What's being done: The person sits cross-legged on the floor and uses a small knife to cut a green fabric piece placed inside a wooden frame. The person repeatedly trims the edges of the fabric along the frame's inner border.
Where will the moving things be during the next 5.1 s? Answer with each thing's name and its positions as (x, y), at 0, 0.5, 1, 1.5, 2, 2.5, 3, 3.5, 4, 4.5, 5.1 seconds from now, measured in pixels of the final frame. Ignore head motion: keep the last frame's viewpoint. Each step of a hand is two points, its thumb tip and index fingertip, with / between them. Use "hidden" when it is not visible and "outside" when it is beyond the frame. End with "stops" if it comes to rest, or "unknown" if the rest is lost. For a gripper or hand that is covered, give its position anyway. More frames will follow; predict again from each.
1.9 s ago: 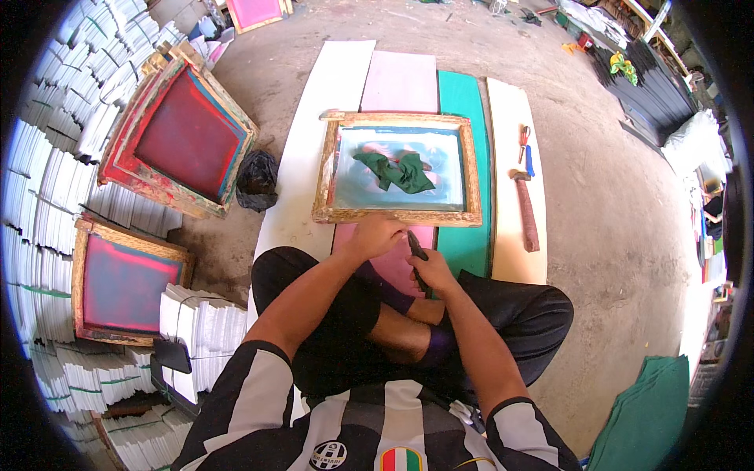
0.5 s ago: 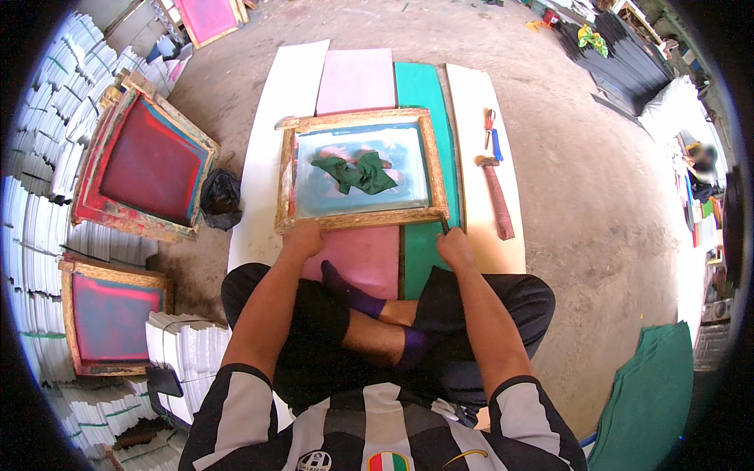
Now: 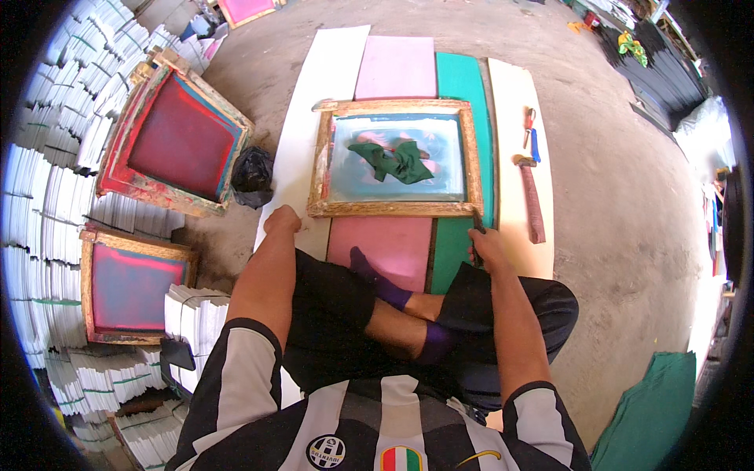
black pliers: (478, 231) (467, 232) (409, 242) (410, 244) (472, 226) (473, 226) (474, 227) (472, 231) (414, 242) (405, 243) (475, 228)
left hand: (293, 228)/(289, 222) (307, 212)/(302, 209) (391, 229)/(397, 218) (365, 218)/(364, 217) (298, 218)/(296, 213) (301, 230)/(294, 221) (360, 221)/(357, 205) (368, 222)/(365, 206) (395, 229)/(397, 220) (367, 218)/(366, 215) (298, 227)/(297, 220)
right hand: (471, 230)/(472, 238) (459, 229)/(460, 238) (400, 247)/(406, 254) (402, 249)/(405, 252) (464, 232)/(471, 237) (468, 230)/(475, 236) (471, 232)/(478, 235) (463, 228)/(464, 236) (407, 250)/(410, 255) (398, 249)/(402, 253) (466, 235)/(472, 242)

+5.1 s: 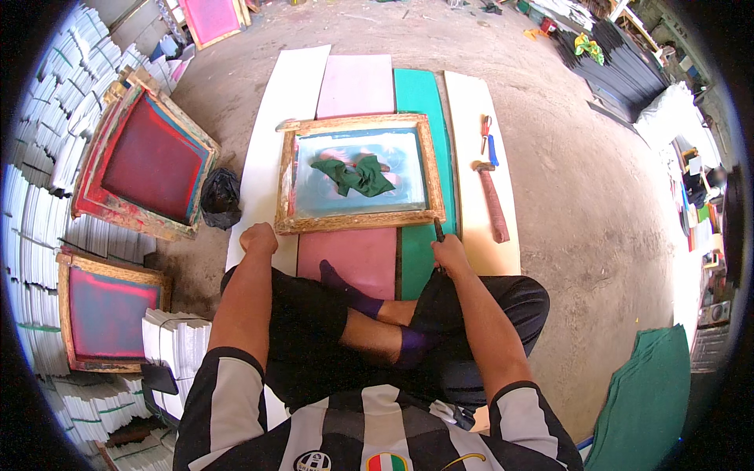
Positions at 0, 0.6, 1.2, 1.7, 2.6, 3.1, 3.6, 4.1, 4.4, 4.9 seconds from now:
black pliers: (439, 235) (439, 232) (440, 232) (441, 235) (444, 236) (441, 234) (448, 239) (455, 235) (456, 235) (445, 235)
left hand: (267, 245)/(265, 239) (286, 235)/(281, 230) (306, 236)/(304, 233) (313, 240)/(306, 233) (323, 235)/(314, 228) (322, 238)/(313, 230) (328, 237)/(315, 230) (330, 233)/(321, 228) stops
right hand: (432, 242)/(437, 249) (434, 237)/(442, 244) (436, 239)/(439, 248) (436, 241)/(442, 247) (440, 239)/(441, 246) (435, 240)/(437, 250) (445, 241)/(445, 248) (445, 234)/(455, 234) (451, 232)/(455, 236) (441, 240)/(446, 252)

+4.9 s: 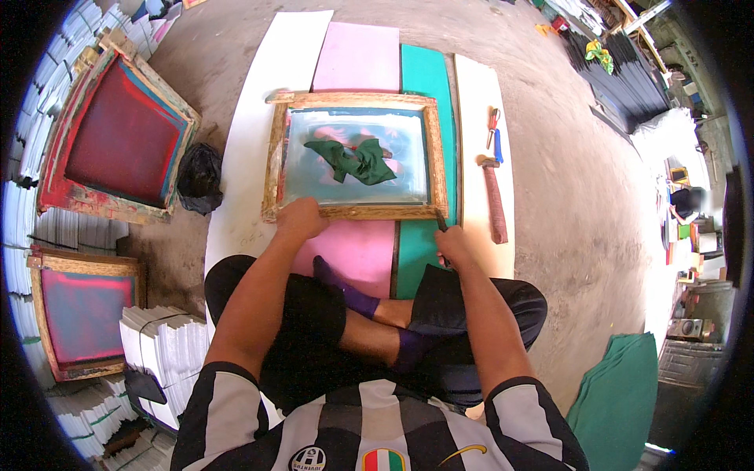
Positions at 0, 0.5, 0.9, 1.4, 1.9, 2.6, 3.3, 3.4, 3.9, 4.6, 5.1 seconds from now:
black pliers: (443, 228) (434, 230) (375, 243) (355, 244) (395, 235) (438, 226) (438, 224) (437, 225) (437, 221) (434, 223) (430, 225)
left hand: (323, 222)/(312, 213) (327, 225)/(318, 219) (360, 231)/(361, 217) (306, 221)/(305, 217) (252, 239)/(246, 227) (297, 217)/(297, 205) (302, 217)/(297, 205) (302, 218)/(297, 206) (299, 222)/(294, 211) (295, 218)/(293, 212) (316, 218)/(310, 207)
right hand: (439, 234)/(442, 246) (426, 230)/(426, 239) (368, 249)/(373, 256) (350, 253)/(353, 254) (388, 245)/(391, 245) (435, 232)/(435, 239) (436, 230)/(439, 239) (435, 231)/(437, 238) (433, 229)/(437, 235) (430, 230)/(431, 238) (422, 230)/(422, 237)

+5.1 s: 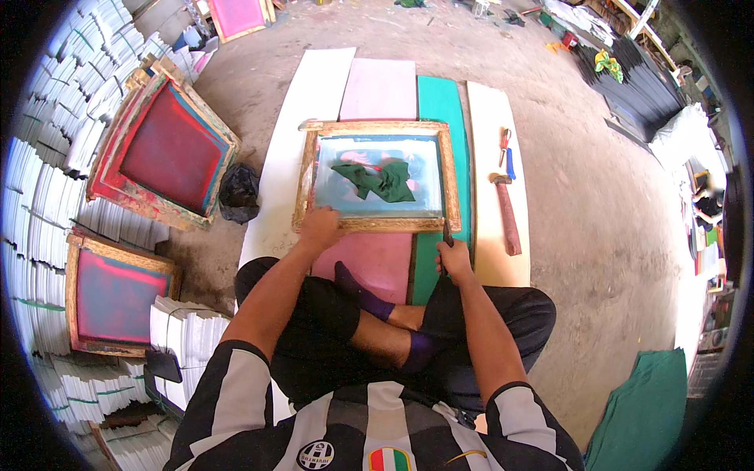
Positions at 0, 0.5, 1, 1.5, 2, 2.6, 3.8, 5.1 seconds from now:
black pliers: (447, 239) (392, 255) (391, 262) (454, 245) (457, 243) (454, 240) (373, 252) (456, 242)
left hand: (340, 231)/(336, 222) (374, 244)/(380, 231) (347, 236)/(346, 233) (281, 241)/(278, 235) (286, 249)/(280, 237) (307, 233)/(302, 211) (354, 238)/(357, 231) (314, 225)/(315, 219)
right hand: (439, 244)/(439, 251) (386, 263)/(391, 269) (387, 270)/(388, 266) (445, 246)/(448, 255) (452, 246)/(453, 255) (451, 246)/(456, 254) (366, 261)/(372, 264) (447, 245)/(452, 250)

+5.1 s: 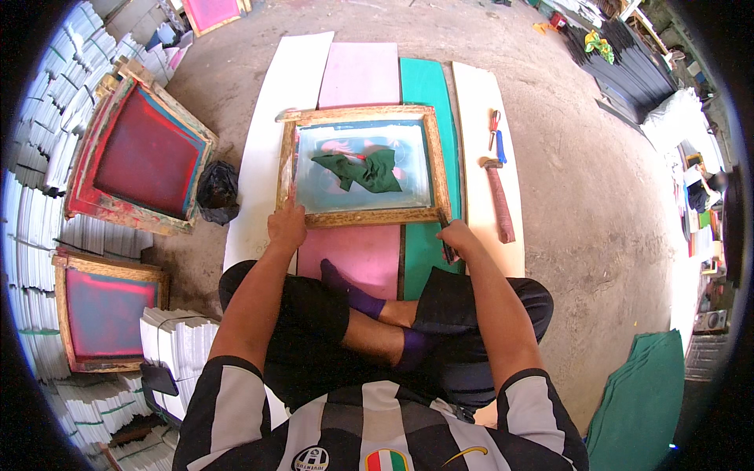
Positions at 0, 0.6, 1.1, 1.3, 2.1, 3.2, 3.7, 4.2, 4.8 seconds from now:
black pliers: (447, 231) (447, 230) (443, 228) (442, 230) (364, 253) (436, 232) (439, 232) (437, 235) (398, 247)
left hand: (298, 220)/(298, 214) (298, 219)/(299, 217) (298, 223)/(298, 218) (300, 225)/(297, 218) (344, 236)/(343, 231) (283, 242)/(270, 228) (314, 219)/(315, 210) (312, 221)/(312, 219) (347, 234)/(346, 221)
right hand: (437, 235)/(443, 239) (445, 236)/(444, 242) (443, 236)/(445, 241) (437, 237)/(441, 242) (357, 269)/(354, 259) (428, 238)/(434, 245) (435, 241)/(438, 247) (429, 241)/(431, 244) (388, 254)/(392, 258)

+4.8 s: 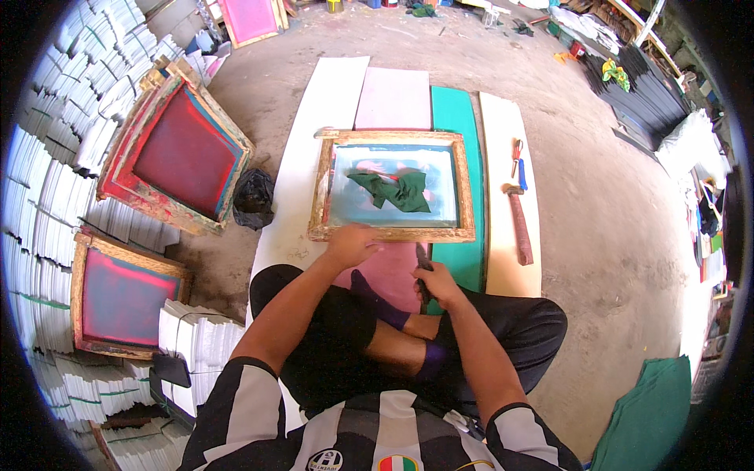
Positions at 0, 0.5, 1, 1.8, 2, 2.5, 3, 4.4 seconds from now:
black pliers: (423, 264) (391, 264) (412, 264) (458, 253) (457, 252) (459, 253) (455, 255) (425, 270)
left hand: (376, 248)/(375, 236) (374, 246)/(375, 242) (308, 243)/(309, 241) (349, 243)/(352, 225) (350, 244)/(354, 229) (349, 238)/(350, 235) (353, 240)/(353, 234) (296, 252)/(293, 244)
right hand: (413, 270)/(416, 274) (383, 272)/(384, 277) (403, 269)/(405, 269) (451, 258)/(455, 267) (452, 260)/(455, 268) (454, 263)/(461, 261) (445, 258)/(446, 262) (421, 276)/(419, 274)

